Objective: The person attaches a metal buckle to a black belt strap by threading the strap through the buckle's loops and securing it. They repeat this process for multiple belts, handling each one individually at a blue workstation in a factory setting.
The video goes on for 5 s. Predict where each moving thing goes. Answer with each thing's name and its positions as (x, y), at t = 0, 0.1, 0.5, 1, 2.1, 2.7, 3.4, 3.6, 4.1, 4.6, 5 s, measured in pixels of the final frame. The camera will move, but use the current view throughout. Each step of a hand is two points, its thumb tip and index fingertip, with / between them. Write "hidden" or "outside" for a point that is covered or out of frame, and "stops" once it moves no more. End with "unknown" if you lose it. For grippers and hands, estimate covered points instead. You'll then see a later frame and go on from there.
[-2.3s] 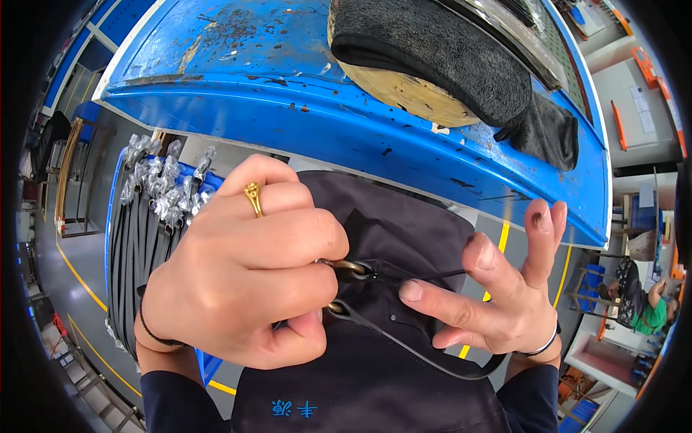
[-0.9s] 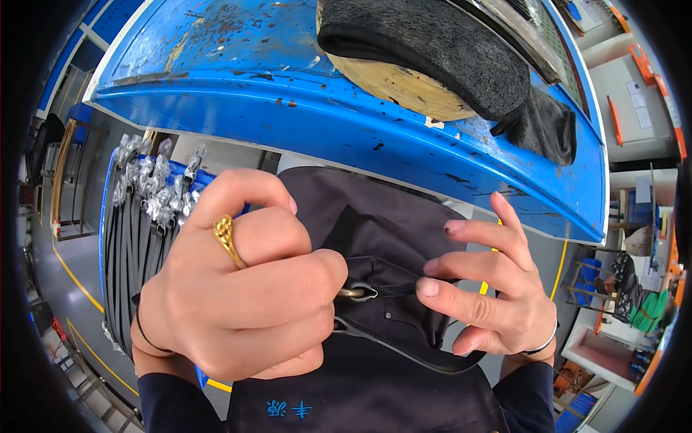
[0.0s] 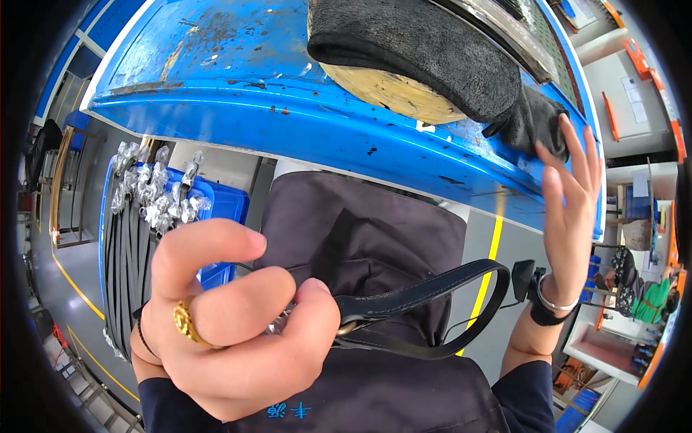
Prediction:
black leather strap with metal clasps: (503, 284) (513, 286) (495, 302) (501, 313) hidden (503, 298) (555, 270) (582, 248) (588, 215) stops
clear edge-paint roller box: (512, 32) (512, 32) (512, 32) (512, 32) (512, 32) (512, 32) (542, 44) (626, 104) (587, 299) (585, 297) (586, 303)
left hand: (337, 356)/(297, 332) (348, 357)/(305, 330) (340, 351)/(301, 329) (295, 317)/(280, 309) unknown
right hand: (550, 168)/(547, 146) (580, 221)/(547, 173) (458, 393)/(422, 302) (556, 153)/(557, 123) (450, 391)/(420, 321) (581, 127)/(584, 99) (586, 102)/(577, 72) (659, 172)/(643, 129) (639, 326)/(637, 237) (627, 325)/(639, 231) (620, 329)/(645, 248)

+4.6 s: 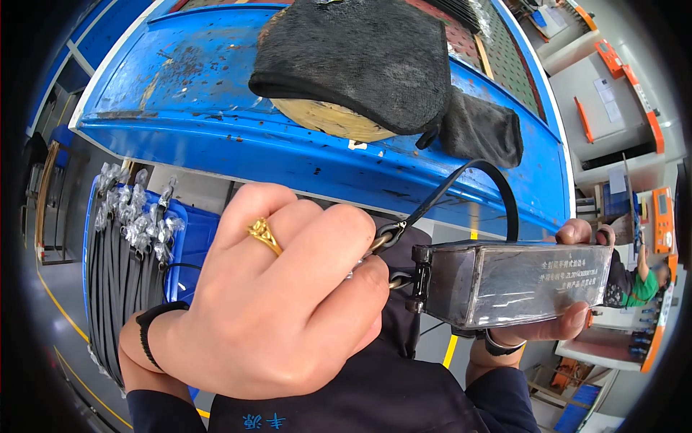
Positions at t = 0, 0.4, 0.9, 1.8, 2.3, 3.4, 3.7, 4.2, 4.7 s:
black leather strap with metal clasps: (508, 201) (505, 203) (509, 188) (551, 54) outside outside (558, 8) (556, 29) outside
clear edge-paint roller box: (514, 286) (510, 291) (518, 289) (640, 170) (419, 42) stops
left hand: (331, 291)/(375, 268) (321, 294)/(361, 271) (313, 293)/(352, 269) (225, 250)/(201, 224) (108, 222)/(125, 215) (304, 272)/(305, 270) (306, 280)/(313, 276) (307, 275)/(318, 285) (322, 245)/(287, 245)
right hand: (589, 312)/(597, 216) (579, 316)/(605, 230) (599, 302)/(593, 220) (650, 234)/(647, 196) (483, 63)/(488, 48) (356, 350)/(353, 302) (355, 353)/(353, 297) (364, 375)/(356, 302) (507, 169)/(506, 150)

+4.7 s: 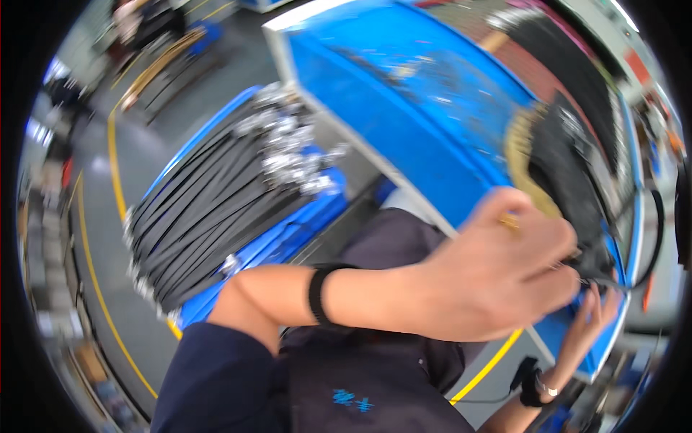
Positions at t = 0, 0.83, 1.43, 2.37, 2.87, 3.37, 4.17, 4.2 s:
black leather strap with metal clasps: (657, 211) (646, 233) (611, 314) (615, 297) (611, 301) (609, 297) (614, 301) (615, 299)
left hand: (544, 292)/(546, 285) (504, 284)/(524, 275) (501, 321)/(520, 313) (495, 312)/(519, 311) (503, 318)/(522, 318) (502, 318)/(522, 317) (491, 316)/(514, 313) (489, 314)/(513, 312)
right hand: (591, 296)/(596, 283) (616, 329)/(618, 309) (516, 376)/(529, 349) (607, 360)/(598, 330) (540, 389)/(542, 332) (539, 389)/(543, 331) (627, 335)/(637, 306) (631, 321)/(640, 299)

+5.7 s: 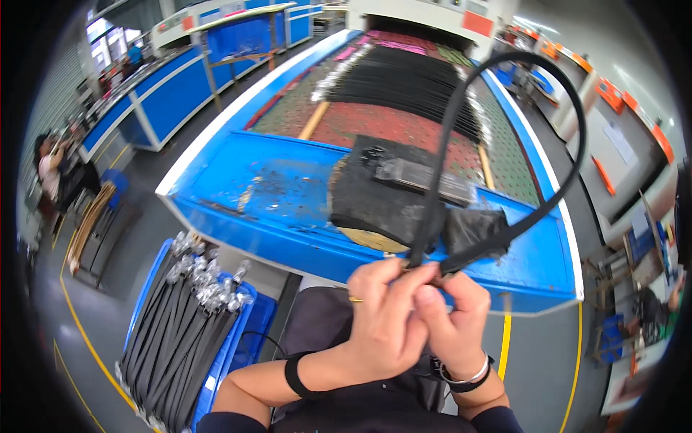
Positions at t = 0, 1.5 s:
black leather strap with metal clasps: (546, 65) (483, 56)
left hand: (421, 309)/(425, 267) (283, 84)/(282, 75)
right hand: (414, 291)/(421, 281) (579, 206)/(578, 196)

